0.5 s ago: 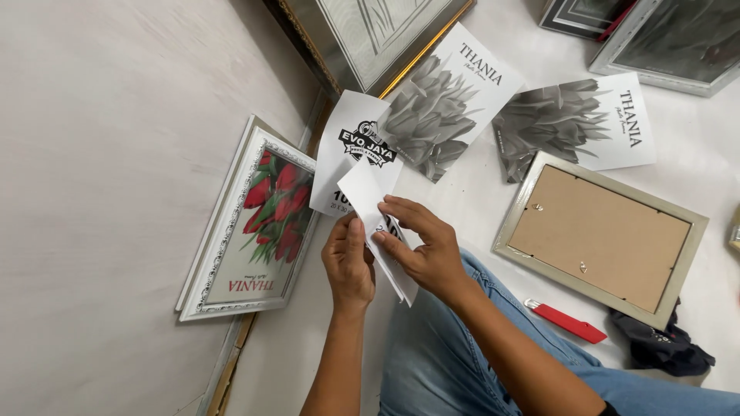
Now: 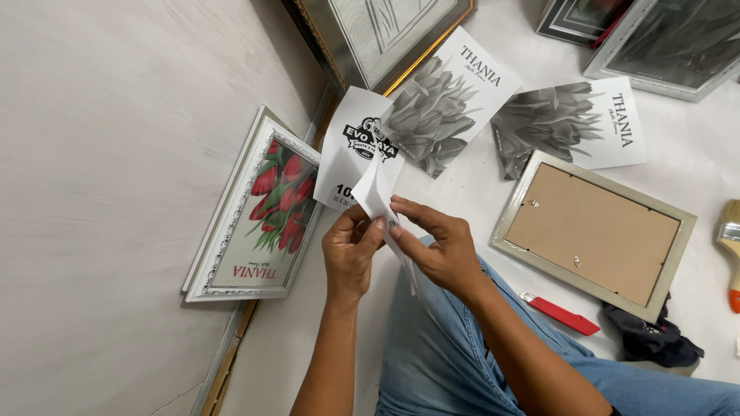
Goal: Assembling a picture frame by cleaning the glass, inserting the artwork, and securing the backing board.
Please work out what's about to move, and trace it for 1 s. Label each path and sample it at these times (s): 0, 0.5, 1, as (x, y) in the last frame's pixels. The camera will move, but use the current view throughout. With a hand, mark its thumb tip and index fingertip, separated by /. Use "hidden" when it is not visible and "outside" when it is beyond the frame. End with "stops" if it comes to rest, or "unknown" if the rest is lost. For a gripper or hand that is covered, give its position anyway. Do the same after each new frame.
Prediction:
white EVO JAYA 10R paper sheet: (379, 217) (352, 213) (352, 226)
white EVO JAYA 10R paper sheet: (390, 220) (508, 134) (521, 32)
left hand: (382, 220)/(379, 211) (311, 208)/(309, 198) (299, 236)/(300, 236)
right hand: (391, 231)/(391, 205) (593, 101)/(587, 96) outside/(611, 13)

